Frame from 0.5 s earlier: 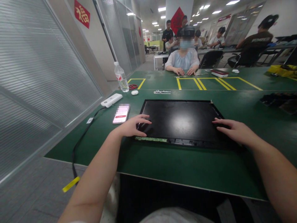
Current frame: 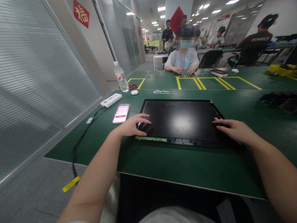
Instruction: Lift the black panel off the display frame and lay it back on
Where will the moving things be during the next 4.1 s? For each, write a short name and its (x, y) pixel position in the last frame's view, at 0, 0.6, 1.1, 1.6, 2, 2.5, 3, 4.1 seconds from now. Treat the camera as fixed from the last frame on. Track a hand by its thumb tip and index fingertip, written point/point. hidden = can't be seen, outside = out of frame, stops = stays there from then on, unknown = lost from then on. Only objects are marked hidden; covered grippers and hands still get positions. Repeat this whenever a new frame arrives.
left hand: (146, 135)/(151, 124) (146, 135)/(151, 125) (142, 120)/(139, 114) (139, 120)/(141, 119) (139, 116)/(140, 110) (140, 114)/(138, 108) (143, 116)/(138, 109) (144, 113)/(141, 110)
right hand: (217, 127)/(211, 123) (216, 127)/(212, 123) (228, 121)/(227, 119) (224, 125)/(225, 122) stops

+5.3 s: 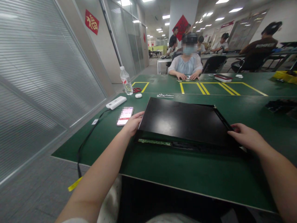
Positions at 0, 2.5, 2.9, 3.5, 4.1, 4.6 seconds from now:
black flat panel: (185, 120) (203, 118) (224, 115) (266, 111) (261, 112) (257, 114)
left hand: (146, 121)/(147, 111) (148, 116)/(149, 114) (143, 115)/(146, 118) (152, 126)/(152, 123) stops

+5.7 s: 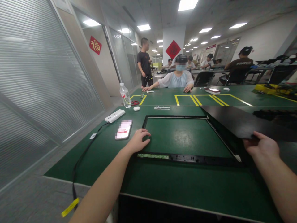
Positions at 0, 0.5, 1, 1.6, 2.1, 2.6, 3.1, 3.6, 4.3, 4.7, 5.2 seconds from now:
black flat panel: (244, 121) (225, 118) (197, 129) (176, 128) (176, 129) (178, 129) (179, 131) (180, 132) stops
left hand: (149, 140)/(151, 137) (147, 130)/(146, 127) (142, 127)/(147, 124) (136, 125)/(139, 116) (139, 127)/(141, 120) (143, 129)/(143, 121) (145, 130)/(146, 123) (146, 131)/(147, 124) (147, 133)/(148, 125) stops
right hand: (250, 135)/(256, 131) (246, 131)/(252, 129) (241, 134)/(238, 131) (225, 136)/(220, 130) (226, 134)/(227, 131) (227, 134)/(231, 133) (227, 134)/(230, 134) (226, 135)/(227, 135) (222, 136)/(223, 138) (221, 136)/(221, 138) (222, 137)/(221, 138)

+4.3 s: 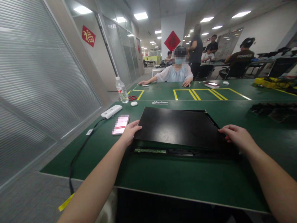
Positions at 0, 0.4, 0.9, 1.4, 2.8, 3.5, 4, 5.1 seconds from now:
left hand: (144, 128)/(145, 121) (143, 128)/(144, 121) (144, 128)/(144, 122) (143, 129)/(143, 122) (145, 127)/(143, 121) (145, 131)/(142, 126) stops

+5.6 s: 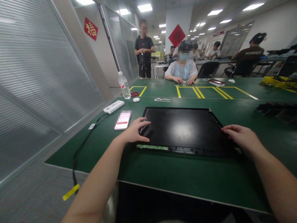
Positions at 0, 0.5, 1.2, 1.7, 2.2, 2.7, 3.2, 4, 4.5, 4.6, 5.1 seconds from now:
left hand: (148, 141)/(151, 124) (147, 144)/(152, 128) (146, 144)/(152, 128) (147, 143)/(152, 128) (143, 127)/(142, 124) (140, 127)/(143, 125) (142, 123)/(144, 118) (143, 120)/(142, 116) (144, 122)/(140, 116) (145, 122)/(143, 116) (145, 120)/(145, 114)

